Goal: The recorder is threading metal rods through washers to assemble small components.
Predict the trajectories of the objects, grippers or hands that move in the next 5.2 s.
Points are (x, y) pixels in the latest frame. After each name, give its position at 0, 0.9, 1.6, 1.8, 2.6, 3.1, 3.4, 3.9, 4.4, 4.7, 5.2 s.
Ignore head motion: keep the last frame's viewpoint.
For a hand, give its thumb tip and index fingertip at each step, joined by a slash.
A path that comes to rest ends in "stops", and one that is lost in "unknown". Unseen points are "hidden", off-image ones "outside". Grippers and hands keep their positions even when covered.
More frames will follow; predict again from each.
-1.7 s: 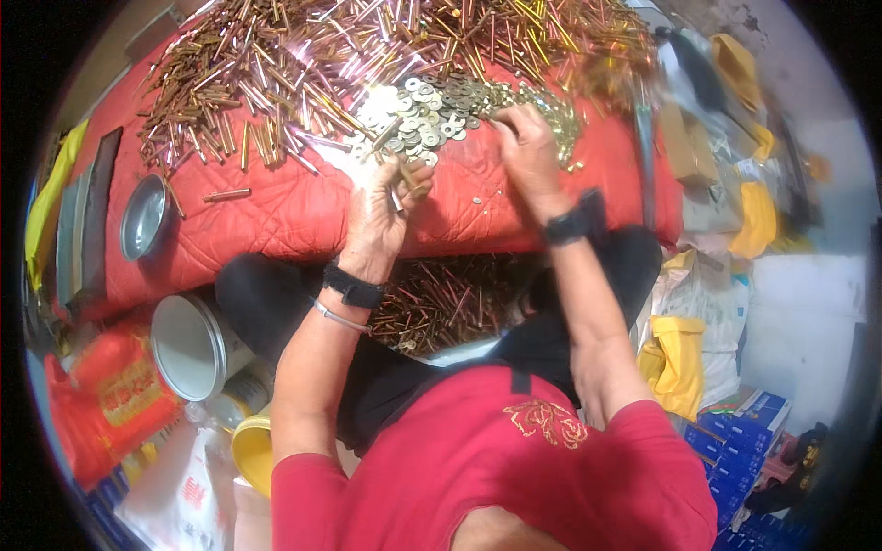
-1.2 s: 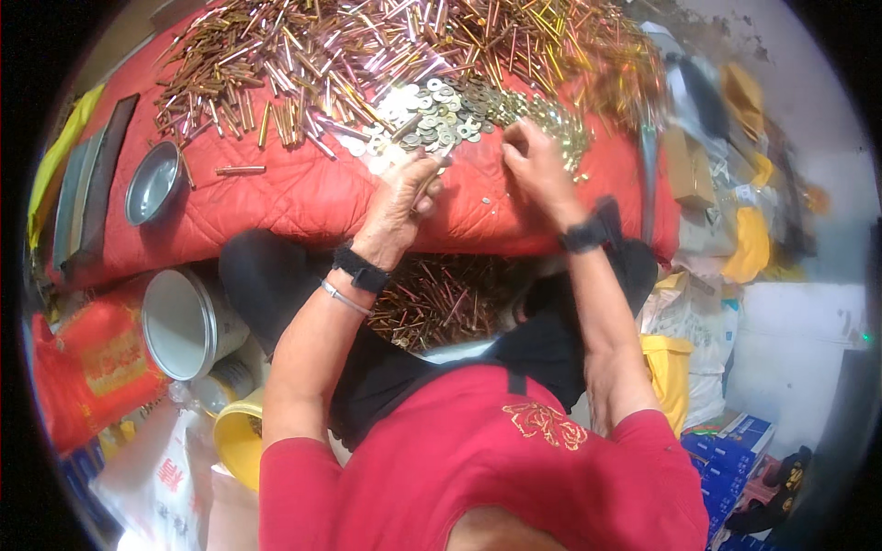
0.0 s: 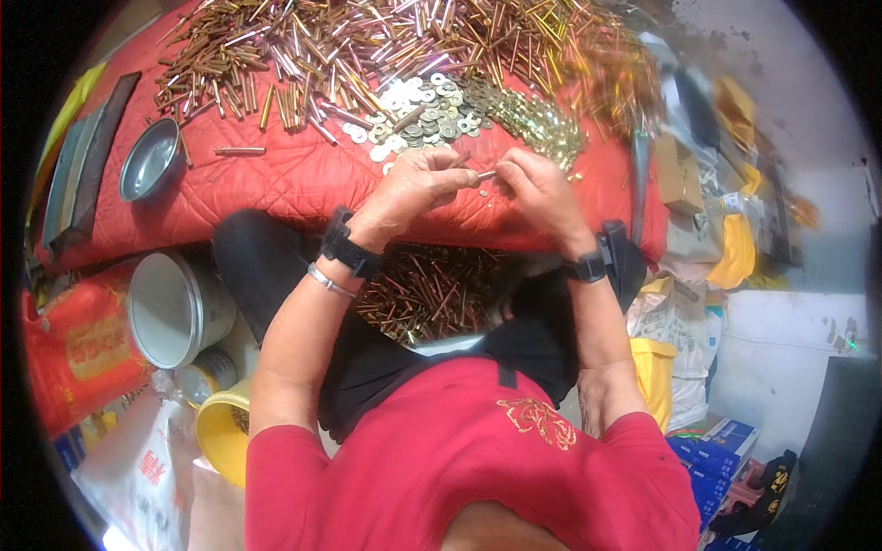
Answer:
copper tube: (408, 118) (408, 118) (408, 118) (408, 118) (408, 118) (407, 126) (407, 130) (411, 129) (456, 123) (422, 130) (435, 146)
thin brass rod: hidden hidden hidden hidden hidden hidden hidden hidden (522, 174) (515, 178) (497, 178)
left hand: (472, 173)/(474, 181) (468, 174)/(459, 182) (467, 173)/(462, 180) (465, 174)/(464, 182) (458, 167)/(462, 180) (406, 130)/(398, 115) (402, 134)/(397, 123) (412, 148)/(409, 152) (456, 141)/(449, 141) (425, 137)/(423, 146) (433, 142)/(436, 140)
right hand: (497, 169)/(497, 180) (487, 151)/(485, 126) (491, 155)/(495, 123) (486, 157)/(493, 125) (487, 155)/(483, 135) (515, 95)/(515, 93) (496, 81)/(498, 72) (519, 126)/(518, 122) (540, 176)/(536, 170) (529, 185)/(528, 178) (507, 179)/(507, 177)

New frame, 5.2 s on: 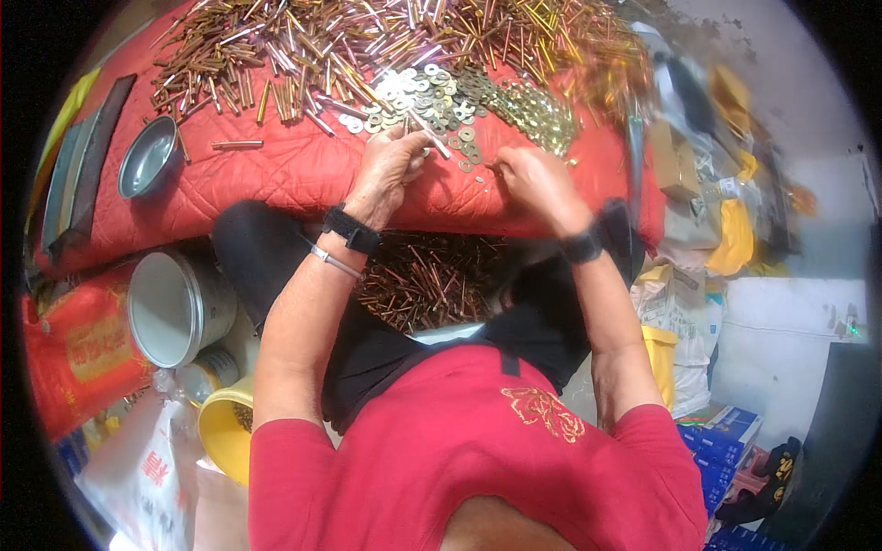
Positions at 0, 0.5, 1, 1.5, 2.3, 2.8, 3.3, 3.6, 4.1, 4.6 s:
copper tube: (430, 135) (425, 132) (424, 131) (410, 121) (462, 145) (437, 146) (434, 128) (454, 146) (447, 149) (470, 146)
thin brass rod: (492, 165) (472, 156) (476, 168) (480, 159) (489, 142) hidden hidden hidden hidden hidden
left hand: (428, 131)/(431, 129) (422, 132)/(422, 130) (418, 130)/(417, 129) (414, 121)/(411, 118) (444, 144)/(449, 154) (416, 125)/(426, 128) (429, 125)/(432, 121) (454, 151)/(458, 148) (449, 154)/(450, 154) (458, 149)/(468, 167)
right hand: (502, 165)/(502, 164) (480, 159)/(479, 154) (484, 169)/(485, 165) (462, 156)/(462, 153) (507, 155)/(496, 138) (459, 142)/(459, 135) (458, 117)/(440, 114) (514, 134)/(513, 128) (508, 127)/(516, 126) (501, 145)/(495, 135)

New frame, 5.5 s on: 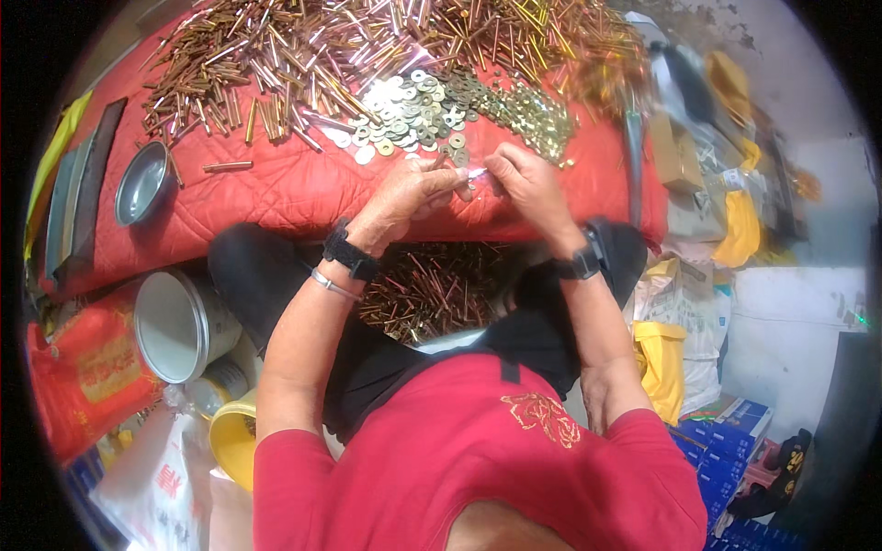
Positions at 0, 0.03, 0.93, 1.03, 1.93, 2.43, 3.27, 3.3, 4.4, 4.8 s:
copper tube: (473, 174) (473, 175) (471, 171) (471, 176) (454, 182) hidden hidden hidden hidden hidden
left hand: (464, 170)/(463, 192) (464, 171)/(463, 193) (462, 172)/(463, 194) (462, 172)/(463, 193) (454, 180)/(456, 197) (444, 175)/(449, 160) (436, 143)/(438, 143) (427, 131)/(428, 139) (409, 135)/(418, 127) (412, 140)/(413, 137)
right hand: (492, 159)/(487, 173) (493, 158)/(489, 172) (486, 161)/(490, 169) (486, 160)/(489, 168) (479, 162)/(481, 171) (538, 80)/(547, 77) (499, 129)/(497, 122) (501, 128)/(497, 123) (492, 159)/(486, 151) (472, 163)/(466, 151)

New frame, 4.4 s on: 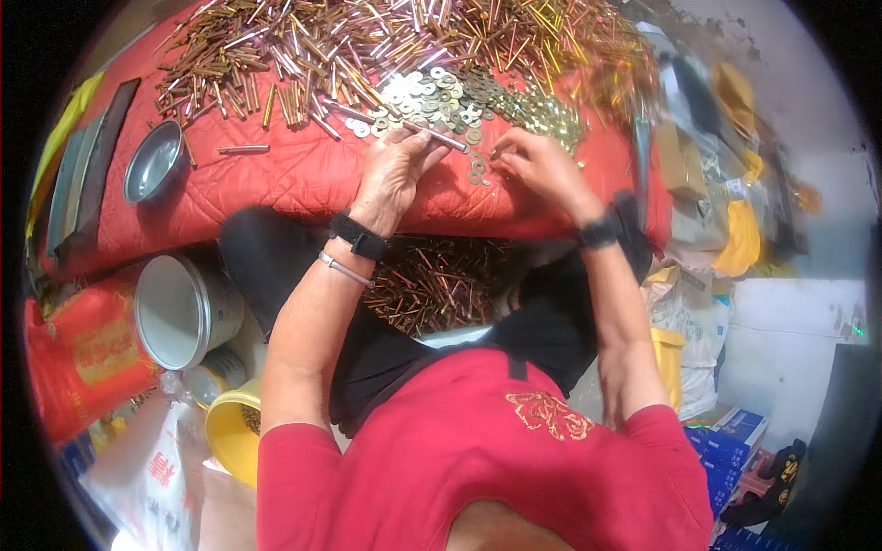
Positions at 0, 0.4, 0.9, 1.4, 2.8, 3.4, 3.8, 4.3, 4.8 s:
copper tube: (434, 136) (439, 141) (454, 165) (423, 136) (485, 167) (480, 159) (482, 164) stops
left hand: (424, 130)/(432, 123) (426, 135)/(427, 132) (443, 154)/(446, 150) (418, 132)/(426, 136) (473, 166)/(477, 181) (471, 158)/(472, 169) (472, 165)/(472, 175) stops
right hand: (503, 157)/(497, 149) (485, 159)/(479, 147) (490, 122)/(482, 122) (515, 118)/(517, 116) (508, 155)/(507, 158) (495, 144)/(490, 119) (499, 140)/(498, 111) (496, 145)/(498, 115) (494, 147)/(496, 120)

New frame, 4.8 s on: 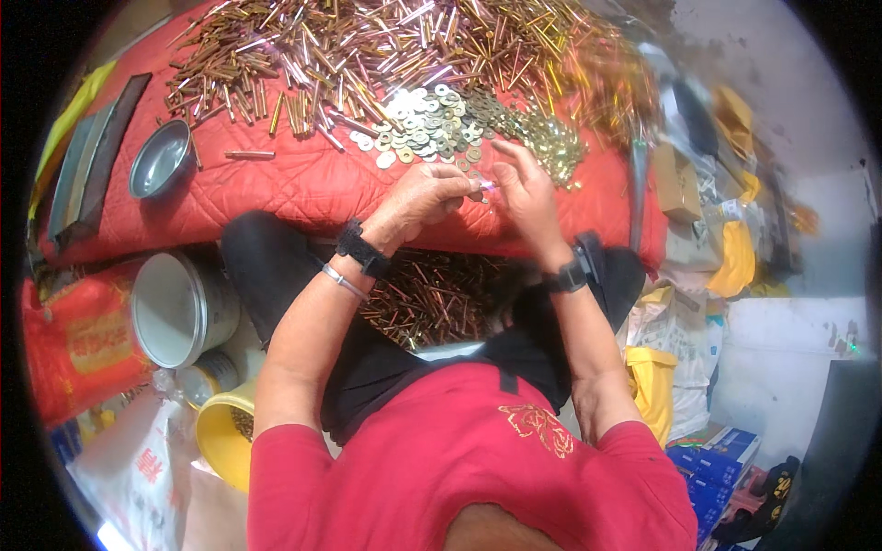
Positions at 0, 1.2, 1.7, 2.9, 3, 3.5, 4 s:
copper tube: hidden hidden hidden (425, 134) (430, 139) (430, 144) (444, 156)
small bunch of copper tubes: hidden hidden hidden (421, 153) (423, 155) (422, 173) (429, 179)
thin brass rod: hidden hidden hidden (497, 188) (488, 189) (479, 179) (470, 169)
left hand: (475, 183)/(475, 196) (373, 133)/(387, 107) (377, 105)/(383, 92) (425, 120)/(434, 117) (427, 124)/(433, 122) (422, 145)/(425, 134) (426, 149)/(429, 137)
right hand: (497, 167)/(500, 140) (526, 170)/(518, 162) (534, 99)/(535, 93) (505, 194)/(506, 183) (499, 199)/(491, 186) (471, 186)/(473, 189) (483, 176)/(476, 161)

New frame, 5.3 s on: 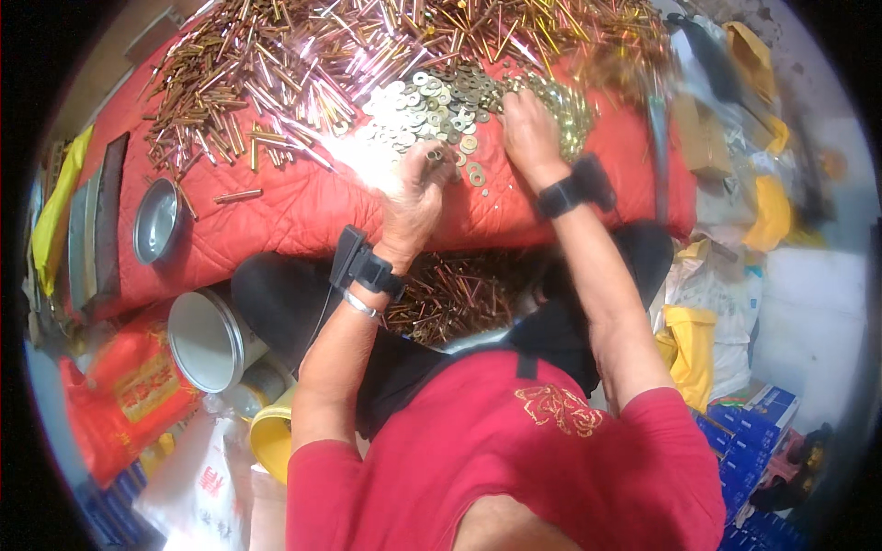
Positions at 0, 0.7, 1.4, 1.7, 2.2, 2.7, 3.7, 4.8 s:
copper tube: (436, 156) (443, 150) (450, 133) (458, 152) (452, 123) (482, 163) (485, 166) (485, 179)
small bunch of copper tubes: hidden hidden hidden hidden (421, 145) (429, 170) stops
left hand: (442, 163)/(444, 150) (453, 156)/(453, 141) (447, 148)/(449, 134) (455, 166)/(460, 151) (447, 144)/(452, 146) (461, 168)/(469, 181) (462, 172)/(470, 185) (470, 178)/(468, 193)
right hand: (508, 112)/(511, 108) (461, 151)/(461, 141) (460, 140)/(458, 120) (470, 160)/(470, 148) (492, 133)/(491, 125) (504, 152)/(502, 133) (511, 152)/(509, 146) (508, 161)/(510, 175)

